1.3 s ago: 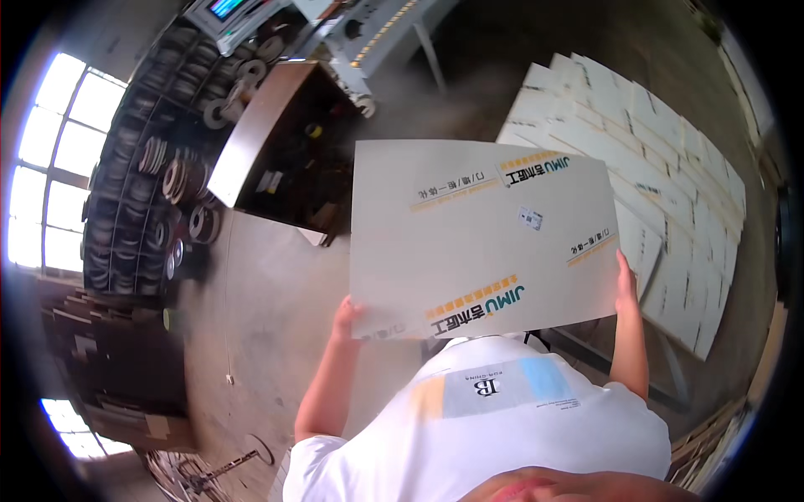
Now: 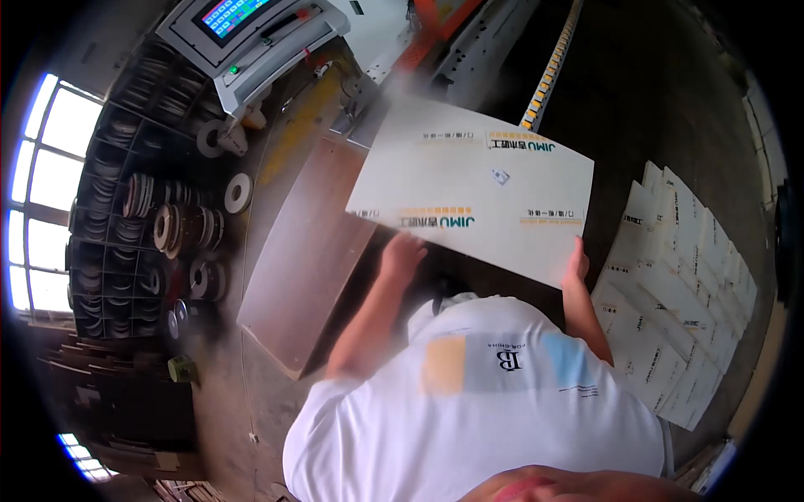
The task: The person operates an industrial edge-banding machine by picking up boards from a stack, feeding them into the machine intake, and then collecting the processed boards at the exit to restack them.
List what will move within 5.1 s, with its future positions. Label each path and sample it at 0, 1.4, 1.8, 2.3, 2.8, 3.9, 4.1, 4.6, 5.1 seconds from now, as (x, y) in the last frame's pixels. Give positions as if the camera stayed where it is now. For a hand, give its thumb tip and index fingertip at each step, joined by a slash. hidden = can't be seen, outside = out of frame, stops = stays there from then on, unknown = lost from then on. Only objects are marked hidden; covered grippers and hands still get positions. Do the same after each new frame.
white laminated board with JIMU print: (475, 188) (470, 153) (466, 149) (465, 148) (472, 150) (471, 153) (479, 155) (463, 150) (468, 159)
long-nozzle air blow gun with hose: hidden (297, 116) (361, 143) (353, 179) (478, 175) (390, 303) (316, 260) (402, 236) (330, 218)
left hand: (407, 233)/(410, 240) (306, 120)/(296, 114) (370, 145)/(366, 149) (366, 184)/(364, 186) (480, 192)/(480, 189) (392, 314)/(390, 302) (325, 264)/(320, 268) (407, 239)/(405, 244) (340, 221)/(339, 220)
right hand: (578, 235)/(563, 239) (550, 226)/(552, 236) (549, 221)/(544, 229) (554, 221)/(541, 229) (558, 219)/(543, 228) (561, 216)/(553, 225) (568, 217)/(559, 228) (563, 204)/(552, 214) (542, 217)/(532, 220)

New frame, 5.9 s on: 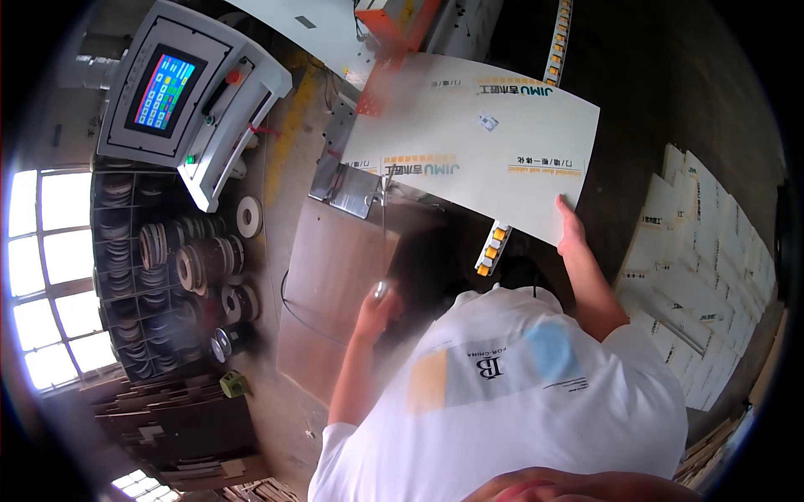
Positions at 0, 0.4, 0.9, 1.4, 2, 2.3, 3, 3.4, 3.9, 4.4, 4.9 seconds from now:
white laminated board with JIMU print: (475, 136) (488, 98) outside outside outside outside outside hidden hidden hidden hidden
long white laminated board with JIMU print: (658, 333) (658, 333) (658, 333) (658, 333) (659, 344) (673, 340) (646, 330) (584, 312) (478, 242) (484, 214) (502, 227)
long-nozzle air blow gun with hose: (381, 289) (402, 282) (461, 288) (522, 310) (583, 305) (609, 297) (552, 273) (452, 263) (332, 222) (369, 241) (400, 259)
left hand: (391, 290)/(395, 284) (415, 292)/(401, 282) (461, 301)/(454, 287) (523, 318)/(514, 309) (581, 317)/(575, 317) (608, 305)/(604, 306) (560, 276)/(555, 284) (469, 264)/(470, 271) (343, 219)/(347, 222) (374, 240)/(377, 254) (411, 260)/(412, 274)
right hand: (559, 195)/(552, 196) (571, 172)/(560, 171) (573, 335)/(569, 330) (581, 343)/(580, 352) (593, 352)/(585, 349) (598, 336)/(589, 328) (599, 354)/(589, 348) (592, 334)/(588, 323) (561, 294)/(551, 282) (602, 300)/(592, 295) (599, 296)/(589, 294)

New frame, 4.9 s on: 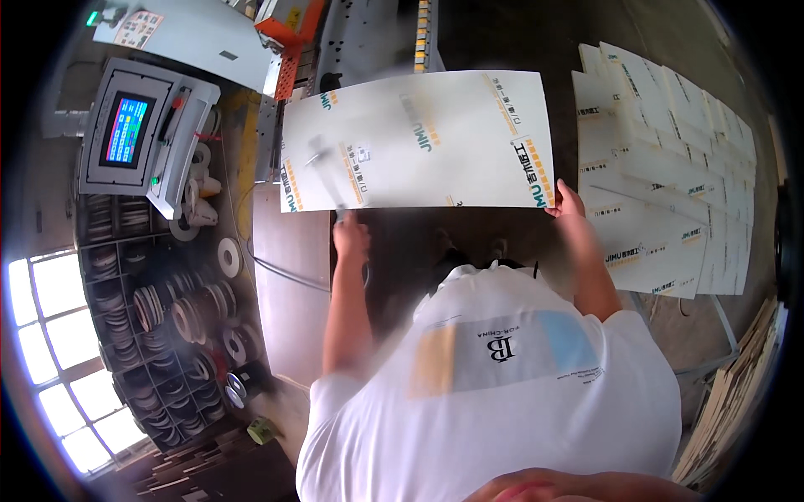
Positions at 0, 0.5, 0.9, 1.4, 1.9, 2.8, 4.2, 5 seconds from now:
long white laminated board with JIMU print: (417, 141) (407, 141) (415, 142) (413, 141) (421, 140) (418, 141) (405, 154) (405, 85)
long-nozzle air blow gun with hose: (342, 213) (436, 191) (421, 212) (375, 298) (390, 304) (331, 279) (344, 229) (352, 151)
left hand: (353, 212)/(357, 223) (439, 185)/(439, 198) (439, 224)/(435, 228) (382, 305)/(379, 309) (394, 313)/(384, 308) (340, 281)/(338, 288) (354, 228)/(358, 223) (363, 152)/(360, 148)
right hand: (561, 180)/(551, 186) (548, 166)/(536, 175) (554, 172)/(541, 181) (549, 168)/(541, 178) (558, 170)/(550, 182) (553, 164)/(547, 176) (539, 188)/(529, 193) (533, 114)/(527, 121)

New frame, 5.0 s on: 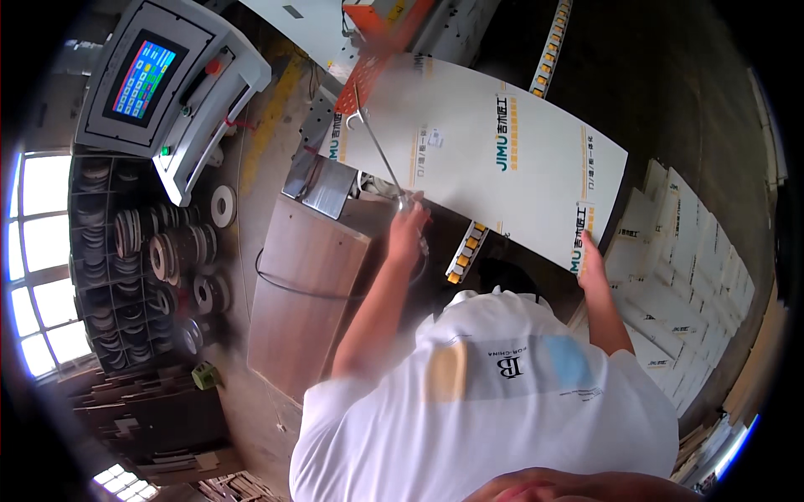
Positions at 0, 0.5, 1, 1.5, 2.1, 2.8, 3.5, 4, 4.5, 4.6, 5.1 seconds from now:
long white laminated board with JIMU print: (484, 151) (662, 73) (662, 73) (662, 73) (662, 73) (662, 73) (662, 73) hidden hidden hidden hidden
long white laminated board with JIMU print: (611, 381) (611, 381) (611, 381) (611, 381) (637, 355) (642, 359) (653, 360) (609, 348) (486, 272) (471, 263) (479, 214)
long-nozzle air blow gun with hose: (404, 201) (434, 253) (458, 292) (502, 304) (560, 309) (573, 305) (538, 264) (418, 247) (314, 207) (301, 212) (343, 221)
left hand: (417, 211)/(414, 198) (443, 265)/(430, 252) (461, 303)/(448, 296) (503, 312)/(494, 307) (559, 318)/(552, 323) (575, 312)/(568, 313) (546, 270)/(539, 275) (430, 252)/(431, 264) (326, 209)/(331, 215) (320, 212)/(324, 216) (354, 223)/(356, 236)
right hand: (582, 237)/(573, 237) (590, 242)/(576, 235) (526, 346)/(520, 347) (537, 338)/(545, 350) (538, 340)/(538, 344) (548, 351)/(541, 345) (579, 360)/(570, 350) (571, 360)/(569, 344) (595, 330)/(590, 318) stops

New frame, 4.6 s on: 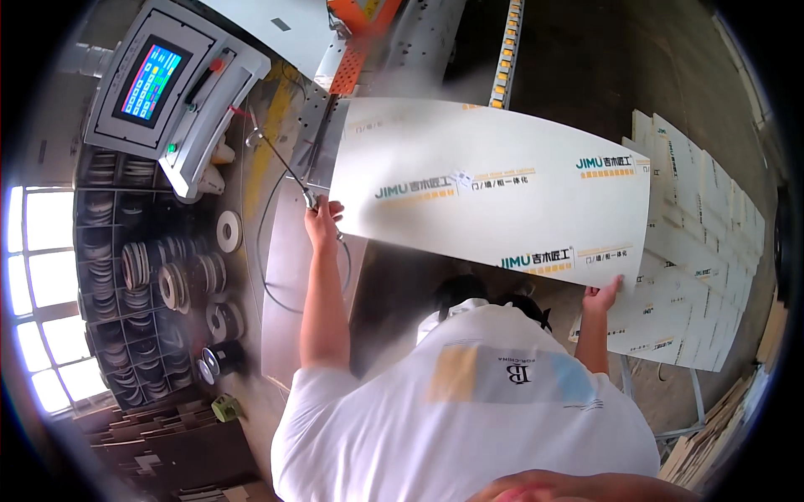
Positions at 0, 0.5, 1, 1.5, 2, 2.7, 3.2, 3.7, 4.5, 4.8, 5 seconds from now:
long white laminated board with JIMU print: (490, 184) (484, 173) (493, 179) (497, 188) (489, 186) (477, 180) (467, 168) (484, 89) (487, 21) stops
long-nozzle air blow gun with hose: (310, 200) (361, 206) (464, 271) (458, 359) (346, 313) (390, 284) (394, 232) (409, 144) (232, 146) (248, 113) (254, 108)
left hand: (330, 196)/(334, 201) (365, 203)/(369, 217) (440, 255)/(436, 266) (442, 345)/(431, 344) (344, 291)/(353, 299) (409, 276)/(411, 285) (417, 237)/(418, 231) (419, 171)/(424, 168) (252, 142)/(247, 148) (262, 111)/(256, 111) (257, 106)/(258, 108)
right hand: (620, 277)/(611, 271) (624, 274)/(614, 268) (623, 258)/(610, 258) (623, 255)/(612, 256) (622, 246)/(610, 253) (616, 255)/(608, 261) (604, 265)/(605, 263) (613, 206)/(615, 205) (610, 247)/(611, 260) (596, 296)/(596, 305) (579, 281)/(580, 285)

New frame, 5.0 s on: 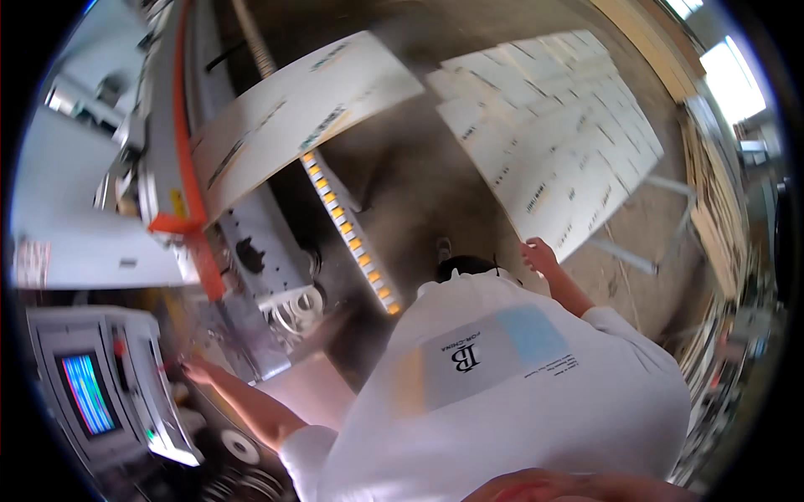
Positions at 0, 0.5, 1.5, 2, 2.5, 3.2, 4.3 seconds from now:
small white laminated board with JIMU print: hidden hidden (519, 53) (519, 53) (528, 54) (503, 110) (431, 152)
long-nozzle air blow gun with hose: (183, 364) (226, 332) stops
left hand: (182, 357)/(184, 356) (394, 226)/(392, 222) (471, 114)/(470, 114) (497, 46)/(492, 38) (501, 54)/(500, 52) (479, 120)/(472, 125) (448, 192)/(438, 181)
right hand: (522, 245)/(524, 246) (519, 284)/(519, 285) (531, 201)/(528, 207) (526, 74)/(531, 82) (538, 79)/(540, 87) (522, 157)/(511, 170) (536, 146)/(519, 146)

